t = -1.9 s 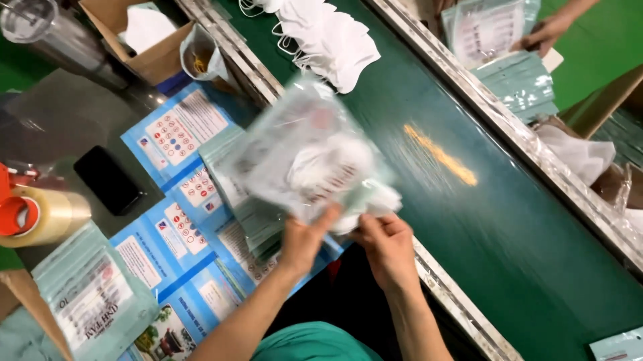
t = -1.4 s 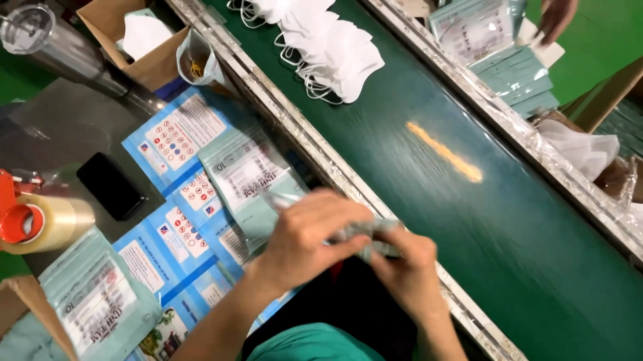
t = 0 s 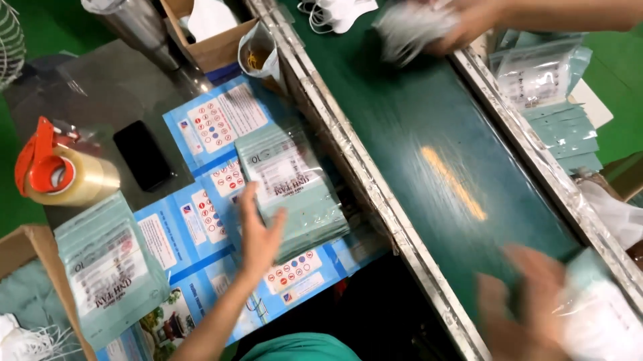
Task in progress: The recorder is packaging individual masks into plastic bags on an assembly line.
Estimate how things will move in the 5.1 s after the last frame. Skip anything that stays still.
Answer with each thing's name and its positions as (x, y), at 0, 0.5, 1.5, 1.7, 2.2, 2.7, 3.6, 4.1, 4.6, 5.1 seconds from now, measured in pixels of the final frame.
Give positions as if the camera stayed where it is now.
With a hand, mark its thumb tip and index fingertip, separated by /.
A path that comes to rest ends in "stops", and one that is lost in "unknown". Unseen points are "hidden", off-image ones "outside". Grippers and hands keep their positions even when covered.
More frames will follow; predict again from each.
teal and clear plastic mask bag: (600, 313) (623, 347) stops
teal and clear plastic mask bag: (286, 180) (286, 180) (286, 180) (286, 180) (286, 180) (286, 180) (268, 174) (285, 152) (407, 203) outside
bunch of white masks: (606, 323) (612, 334) (625, 359) stops
bunch of white masks: (342, 12) (342, 12) (484, 212) (480, 234) (499, 242) (490, 244) (299, 217) (347, 210) (439, 251) (523, 310)
left hand: (285, 212)/(259, 183) (281, 201)/(249, 175) (468, 231)/(492, 180) (452, 252)/(474, 175) (455, 256)/(482, 193) (461, 253)/(478, 190) (286, 206)/(292, 194) (320, 223)/(319, 216) (379, 231)/(374, 212) (430, 302)/(442, 279)
right hand: (476, 281)/(493, 251) (315, 215)/(336, 184) (467, 228)/(494, 196) (473, 259)/(523, 219) (472, 256)/(557, 219) (467, 253)/(531, 216) (323, 210)/(328, 195) (353, 199)/(364, 191) (435, 254)/(445, 231) (478, 308)/(493, 288)

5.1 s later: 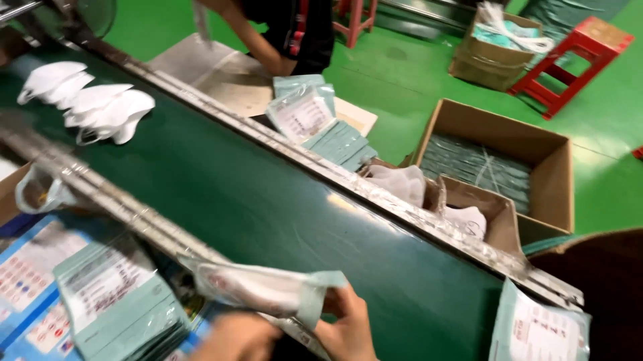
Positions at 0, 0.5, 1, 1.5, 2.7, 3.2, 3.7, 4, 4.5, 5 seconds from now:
teal and clear plastic mask bag: (266, 289) outside (272, 358) (363, 323) (363, 323) (363, 323) hidden hidden hidden hidden
teal and clear plastic mask bag: (113, 293) (113, 293) (113, 293) (113, 293) (113, 293) (113, 293) (113, 293) (113, 293) (113, 293) (100, 285)
bunch of white masks: (263, 291) outside hidden hidden (346, 331) (346, 331) hidden hidden hidden hidden
bunch of white masks: (113, 112) (113, 112) (113, 112) (124, 113) (302, 244) (289, 239) (298, 258) (302, 252) (318, 232) (181, 317)
left hand: (262, 329)/(262, 301) (181, 341)/(183, 336) (196, 327)/(185, 292) (137, 134)/(134, 132) (296, 275)/(259, 198) (278, 256)/(268, 213) (287, 270)/(288, 241) (298, 270)/(258, 203) (205, 295)/(206, 286) (136, 302)/(135, 299)
right hand: (297, 309)/(304, 283) (290, 308)/(290, 308) unknown

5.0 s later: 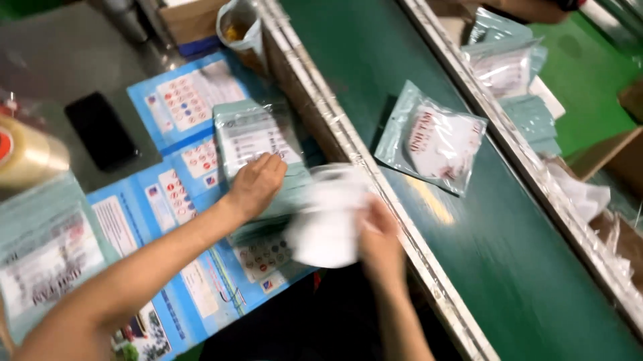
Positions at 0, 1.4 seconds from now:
teal and clear plastic mask bag: (257, 148) (307, 170)
bunch of white masks: (330, 217) (346, 188)
left hand: (275, 178)/(277, 176) (318, 236)/(318, 229)
right hand: (354, 210)/(351, 198) (345, 221)/(340, 210)

